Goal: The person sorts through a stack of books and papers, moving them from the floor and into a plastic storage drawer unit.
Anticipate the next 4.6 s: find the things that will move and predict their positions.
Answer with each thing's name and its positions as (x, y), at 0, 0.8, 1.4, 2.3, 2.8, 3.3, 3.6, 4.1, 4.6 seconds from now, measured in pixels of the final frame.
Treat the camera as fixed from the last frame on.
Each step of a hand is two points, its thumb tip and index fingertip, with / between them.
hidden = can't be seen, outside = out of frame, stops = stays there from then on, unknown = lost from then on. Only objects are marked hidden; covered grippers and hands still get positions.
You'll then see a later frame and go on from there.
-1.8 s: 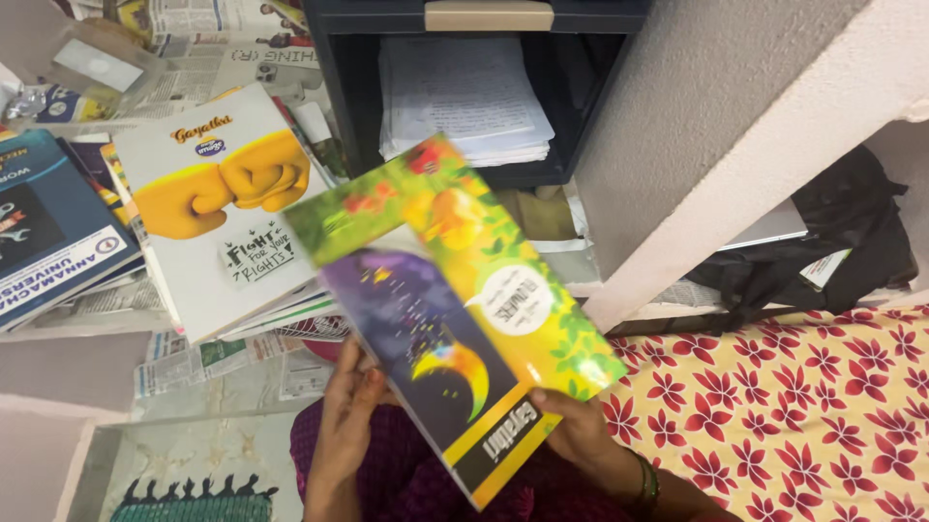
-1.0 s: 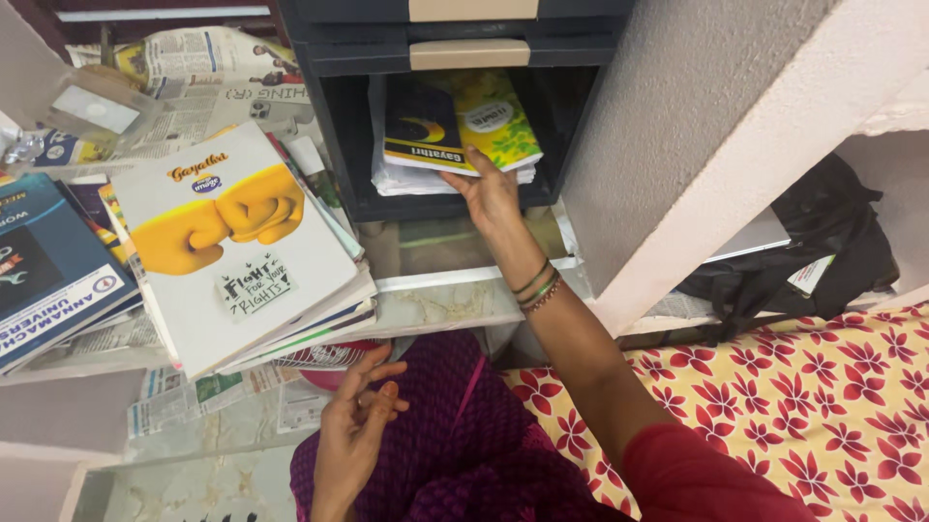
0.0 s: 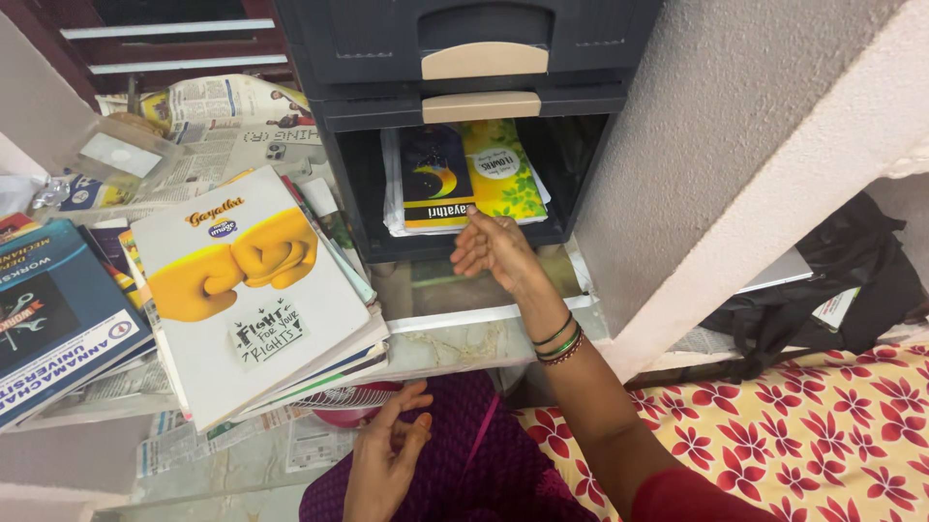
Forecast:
white and purple fist-bump notebook: (247, 290) (247, 290) (237, 282) (276, 366) (321, 376) (401, 375) (415, 381) (437, 449) (450, 482)
left hand: (427, 417)/(418, 382) (218, 410)/(170, 416) (212, 378)/(210, 369) (269, 478)/(262, 406) outside/(293, 435) outside/(350, 437) (374, 463)/(341, 408) (372, 452)/(358, 422) (405, 460)/(404, 431)
right hand: (473, 208)/(463, 242) (455, 222)/(455, 218) (452, 223)/(451, 223) (464, 293)/(431, 294) (450, 426)/(424, 358) (512, 450)/(497, 354) (513, 465)/(506, 373) (543, 392)/(533, 349) (567, 430)/(544, 404)

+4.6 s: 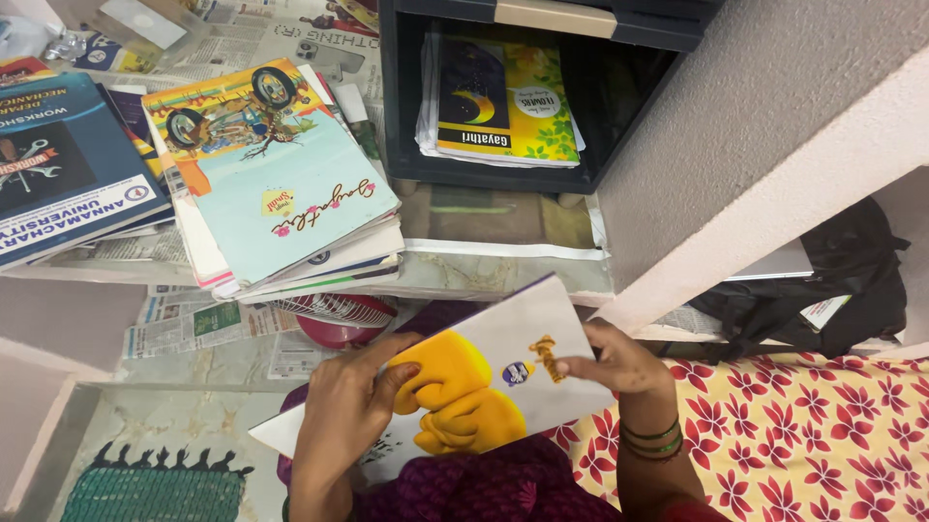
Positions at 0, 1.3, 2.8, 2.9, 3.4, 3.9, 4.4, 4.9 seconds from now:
white and purple fist-bump notebook: (453, 391) (316, 213) (381, 285) (389, 290) (412, 303) (512, 252) (525, 117) (510, 96)
left hand: (415, 363)/(417, 336) (330, 304)/(268, 276) (295, 335)/(326, 298) (294, 332)/(326, 296) (373, 322)/(301, 272) (345, 314)/(320, 271) (347, 311)/(326, 271) (336, 308)/(319, 275)
right hand: (563, 370)/(545, 344) (489, 353)/(481, 312) (494, 366)/(486, 325) (496, 365)/(490, 321) (507, 371)/(502, 324) (574, 344)/(578, 316) (549, 172)/(580, 145) (540, 137)/(558, 124)

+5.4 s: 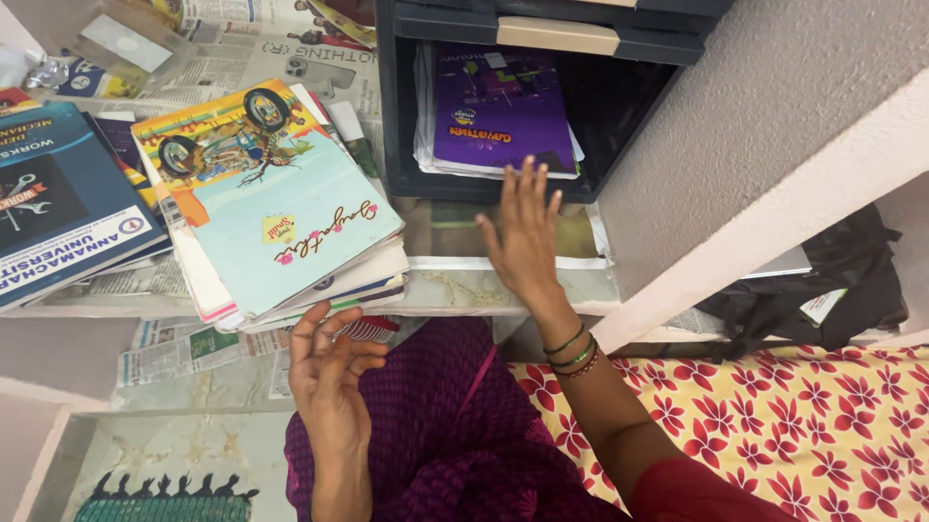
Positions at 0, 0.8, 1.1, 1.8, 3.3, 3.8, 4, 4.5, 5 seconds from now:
light blue motorcycle notebook: (269, 193) (269, 193) (269, 193) (267, 193) (369, 300) (369, 292) (381, 309) (383, 307) (443, 297)
left hand: (341, 335)/(328, 304) (277, 330)/(231, 316) (268, 333)/(218, 319) (231, 357)/(209, 316) (353, 345)/(330, 305) (342, 341)/(330, 316) (348, 341)/(335, 311) (343, 342)/(314, 304) (386, 344)/(369, 298)
right hand: (484, 211)/(517, 161) (476, 219)/(483, 186) (364, 277)/(351, 254) (336, 269)/(314, 246) (476, 363)/(474, 315) (476, 389)/(468, 336) (476, 383)/(469, 336) (469, 392)/(459, 347) (500, 410)/(487, 380)

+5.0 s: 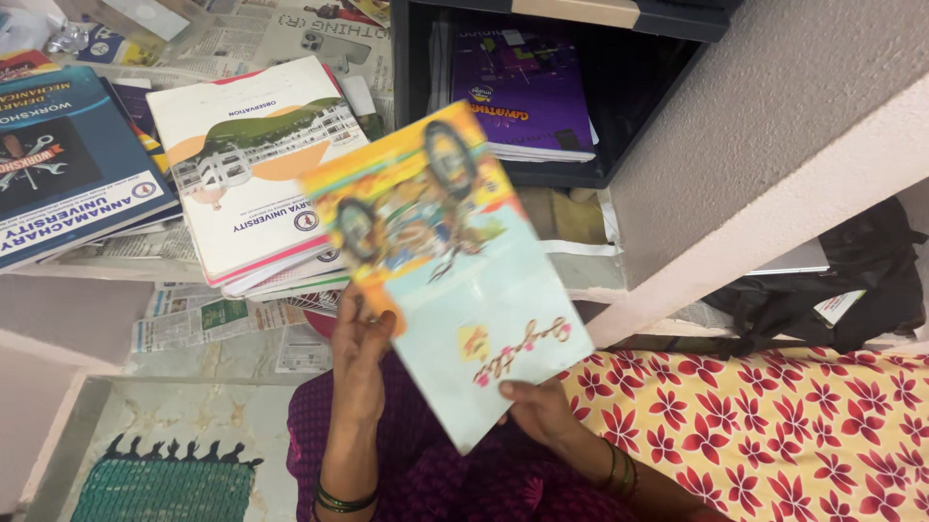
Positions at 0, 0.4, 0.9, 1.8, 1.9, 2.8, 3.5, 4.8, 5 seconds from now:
light blue motorcycle notebook: (450, 273) (510, 222) (558, 164) (514, 109) (518, 106) (521, 87) stops
left hand: (392, 314)/(377, 269) (389, 312)/(376, 272) (377, 312)/(369, 276) (384, 296)/(367, 264) (379, 285)/(358, 253) (393, 288)/(376, 251) (394, 288)/(376, 253) (226, 273)/(186, 266) (221, 269)/(202, 261)
right hand: (502, 388)/(491, 359) (547, 331)/(552, 295) (585, 258)/(593, 228) (495, 197)/(491, 165) (503, 183)/(490, 150) (479, 155)/(487, 113) (484, 156)/(497, 121) (493, 137)/(498, 137) (489, 145)/(494, 147)

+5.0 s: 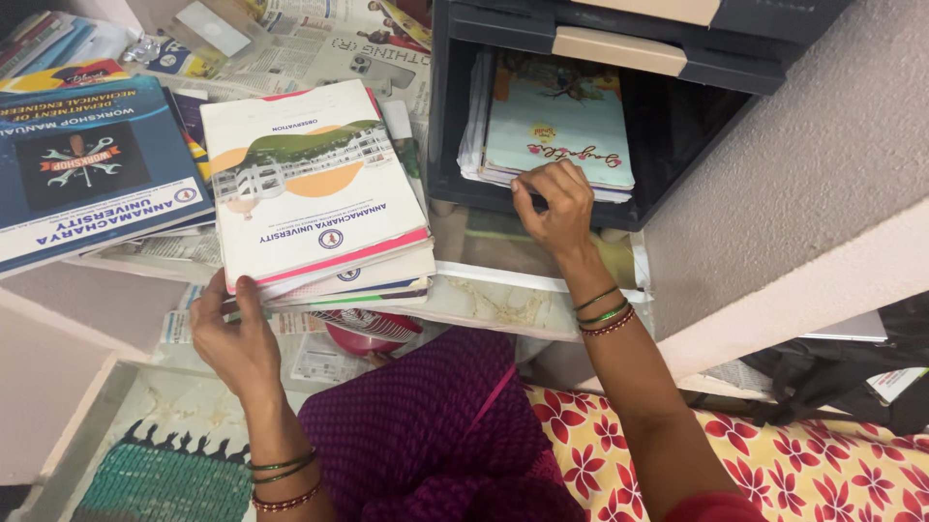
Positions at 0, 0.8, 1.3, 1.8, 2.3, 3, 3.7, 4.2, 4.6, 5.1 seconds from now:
white and pink university observation book: (309, 178) (313, 180) (349, 227) (361, 239) (377, 273) (419, 278) (337, 323) (333, 330) (338, 333) (382, 332)
left hand: (243, 281)/(228, 271) (250, 282)/(231, 277) (218, 309)/(233, 292) (292, 309)/(255, 285) (329, 352)/(286, 283) (261, 412)/(265, 310) (265, 345)/(265, 309) (248, 350)/(255, 315) (288, 363)/(254, 321) (321, 359)/(249, 305)
right hand: (517, 181)/(523, 184) (443, 221)/(413, 211) (466, 234)/(465, 232) (478, 278)/(480, 253) (466, 328)/(436, 309) (458, 395)/(459, 356) (473, 359)/(497, 313) (495, 354)/(483, 327) (435, 403)/(436, 340) (465, 400)/(476, 335)

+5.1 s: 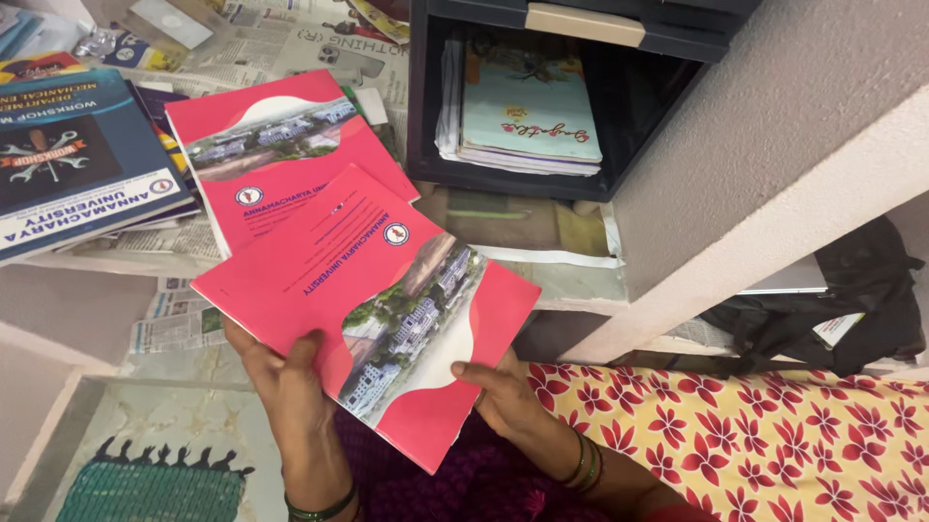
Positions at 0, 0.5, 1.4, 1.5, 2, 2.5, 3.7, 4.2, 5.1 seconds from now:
white and pink university observation book: (370, 312) (486, 294) (577, 185) (582, 188) (632, 231) (442, 339) (407, 337) (431, 331) (429, 323)
left hand: (315, 333)/(240, 286) (329, 319)/(304, 273) (450, 316)/(446, 282) (448, 314)/(445, 283) (454, 312)/(445, 278) (428, 343)/(432, 295) (390, 391)/(421, 376) (301, 344)/(364, 285) (362, 325)/(328, 284)
right hand: (457, 365)/(462, 307) (571, 352)/(572, 304) (600, 265)/(633, 225) (619, 281)/(636, 246) (628, 346)/(655, 309) (503, 422)/(511, 403) (514, 399)/(509, 362) (521, 380)/(519, 344) (515, 368)/(510, 343)

